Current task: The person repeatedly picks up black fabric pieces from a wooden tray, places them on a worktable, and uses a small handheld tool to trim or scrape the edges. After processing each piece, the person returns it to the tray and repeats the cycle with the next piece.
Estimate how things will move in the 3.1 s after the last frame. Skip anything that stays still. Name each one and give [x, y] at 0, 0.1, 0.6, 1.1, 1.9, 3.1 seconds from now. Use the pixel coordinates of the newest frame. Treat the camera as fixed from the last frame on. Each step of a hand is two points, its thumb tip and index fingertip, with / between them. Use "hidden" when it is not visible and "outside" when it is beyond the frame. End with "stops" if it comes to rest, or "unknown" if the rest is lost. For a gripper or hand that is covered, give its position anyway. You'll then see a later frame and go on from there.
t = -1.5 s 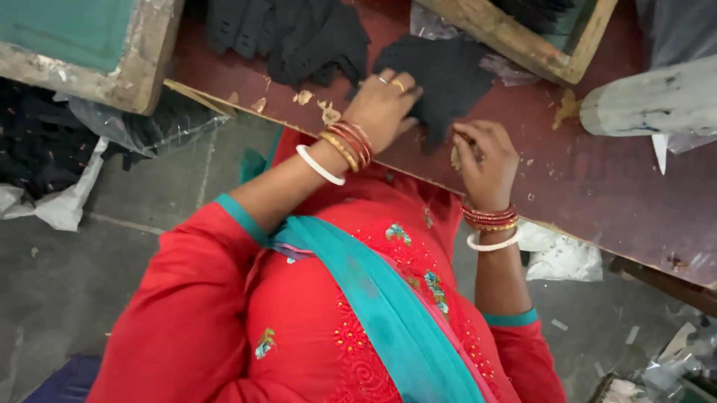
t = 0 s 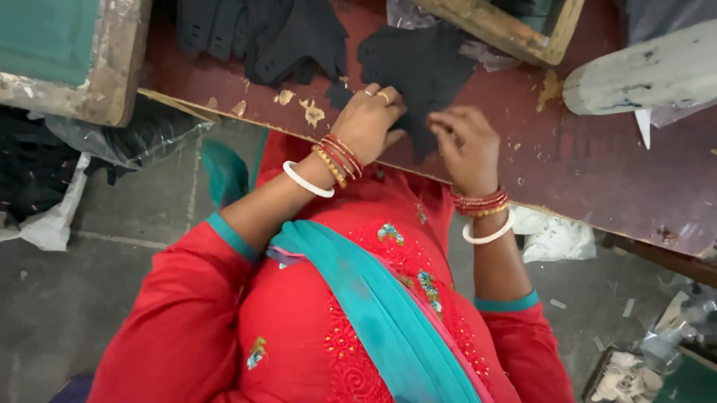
black fabric piece: [410, 121] [407, 115] [409, 123] [301, 43] [294, 38] hidden
black fabric piece: [419, 69] [419, 69] [419, 69] [419, 69] [415, 121] [302, 46]
black fabric piece: hidden hidden hidden hidden [424, 56] [426, 104]
left hand: [402, 132]/[402, 111] [401, 132]/[401, 114] [395, 137]/[398, 114] [386, 98]/[385, 60] [400, 139]/[403, 115] [404, 139]/[411, 112]
right hand: [436, 127]/[433, 115] [424, 134]/[421, 124] [430, 152]/[427, 140] [459, 135]/[461, 124] [432, 151]/[431, 140] [429, 140]/[428, 130]

